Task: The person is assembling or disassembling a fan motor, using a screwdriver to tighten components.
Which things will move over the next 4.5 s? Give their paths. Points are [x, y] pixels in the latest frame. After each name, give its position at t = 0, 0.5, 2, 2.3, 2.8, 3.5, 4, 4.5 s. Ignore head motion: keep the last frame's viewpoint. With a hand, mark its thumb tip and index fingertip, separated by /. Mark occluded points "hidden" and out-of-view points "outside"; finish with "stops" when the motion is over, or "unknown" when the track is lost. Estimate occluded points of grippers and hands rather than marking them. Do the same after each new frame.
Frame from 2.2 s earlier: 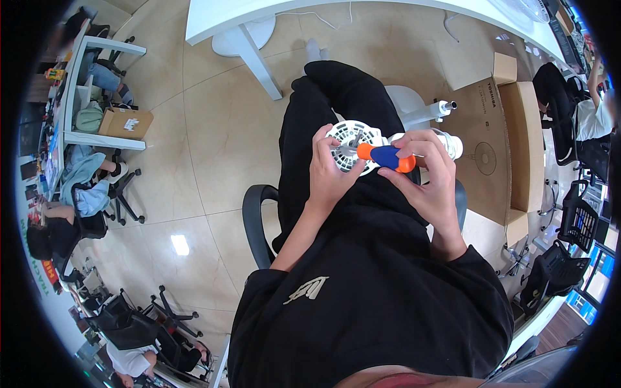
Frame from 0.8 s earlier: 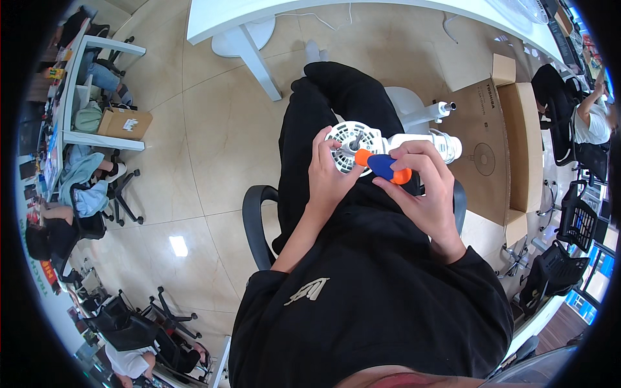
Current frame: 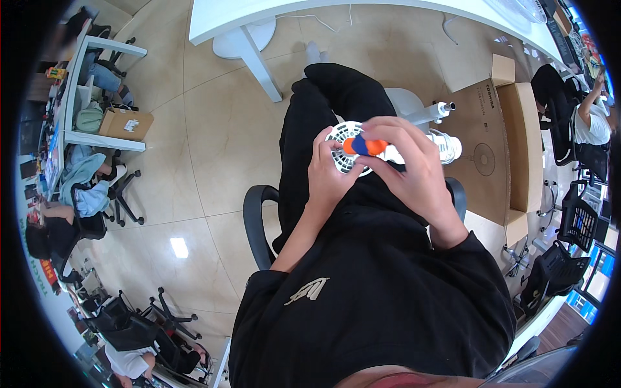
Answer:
orange and blue screwdriver: [360, 145] [347, 130] [330, 129] [324, 137] [355, 128] [334, 135] [321, 139] [372, 133]
white fan motor with neck: [369, 155] [368, 143] [366, 144] [357, 146] [369, 144] [353, 144] [348, 147] hidden
left hand: [360, 161]/[338, 143] [360, 162]/[338, 138] [355, 160]/[333, 136] [350, 160]/[326, 140] [362, 160]/[341, 136] [352, 156]/[328, 137] [350, 157]/[323, 133] unknown
right hand: [366, 158]/[368, 135] [341, 137]/[338, 115] [339, 137]/[334, 123] [331, 148]/[329, 133] [354, 142]/[356, 124] [337, 147]/[332, 128] [329, 154]/[322, 136] [371, 145]/[374, 128]

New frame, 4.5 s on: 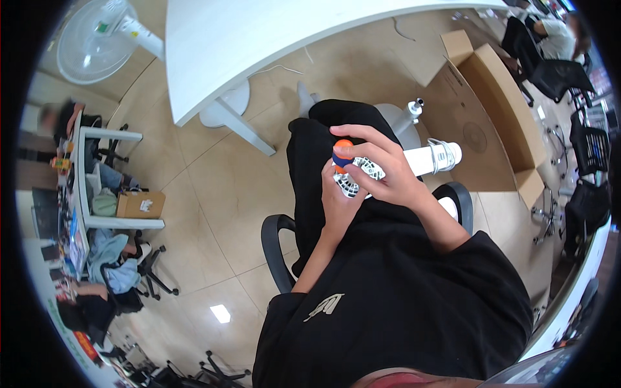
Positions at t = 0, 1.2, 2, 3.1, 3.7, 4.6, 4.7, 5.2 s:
orange and blue screwdriver: [342, 157] [318, 174] [335, 164] [325, 175] [335, 167] [330, 173] [335, 171] [355, 159]
white fan motor with neck: hidden [350, 176] [368, 177] [357, 179] [362, 181] [357, 182] [358, 182] [373, 177]
right hand: [346, 168]/[340, 152] [326, 184]/[314, 170] [343, 171]/[338, 156] [331, 181]/[320, 169] [345, 170]/[336, 154] [340, 173]/[329, 161] [344, 172]/[336, 159] [363, 163]/[359, 151]

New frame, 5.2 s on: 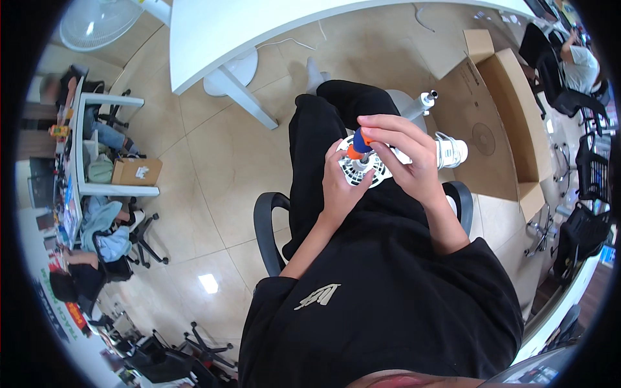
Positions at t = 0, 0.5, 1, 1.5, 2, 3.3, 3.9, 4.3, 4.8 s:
orange and blue screwdriver: [360, 144] [329, 153] [322, 162] [352, 148] [350, 146] [342, 147] [360, 141] [362, 143] [407, 135]
white fan motor with neck: [376, 164] [359, 162] [352, 167] [367, 164] hidden [366, 160] [373, 165] [372, 164] [353, 162]
left hand: [373, 172]/[346, 150] [358, 171]/[328, 156] [353, 173]/[323, 159] [367, 172]/[341, 154] unknown
right hand: [369, 149]/[366, 136] [343, 155]/[334, 140] [332, 166]/[323, 152] [360, 157]/[357, 139] [357, 157]/[354, 141] [348, 154]/[344, 133] [360, 154]/[362, 130] [366, 157]/[369, 129] [407, 104]/[401, 85]

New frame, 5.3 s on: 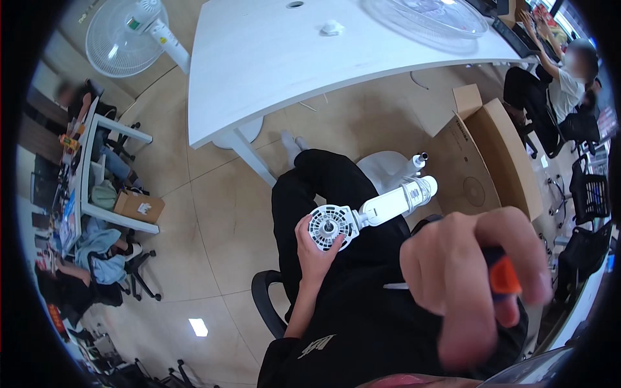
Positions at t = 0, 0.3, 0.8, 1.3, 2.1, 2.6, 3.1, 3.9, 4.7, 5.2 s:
orange and blue screwdriver: [490, 275] [526, 312] [431, 146] [377, 32] [381, 45] [379, 44] [382, 44] [378, 33] stops
white fan motor with neck: [345, 224] [347, 225] [347, 226] [355, 228] [360, 207] [370, 207] [371, 209] [376, 211] stops
clear plastic fan blade: [427, 8] [427, 8] [427, 8] [427, 8] [427, 8] hidden hidden [433, 5] outside [295, 1]
left hand: [342, 237]/[311, 217] [342, 237]/[312, 216] [342, 238]/[312, 217] [348, 242]/[320, 213] [351, 219]/[326, 191] [360, 219]/[337, 187] [364, 222]/[340, 187] [364, 223]/[342, 190] [368, 221]/[344, 188] [370, 219]/[345, 187]
right hand: [498, 315]/[501, 284] [546, 334]/[571, 316] [462, 159]/[417, 140] [394, 80]/[402, 67] [365, 66]/[381, 49] [362, 64]/[386, 49] [363, 70]/[387, 55] [413, 15]/[426, 24] outside [317, 28]/[314, 28]

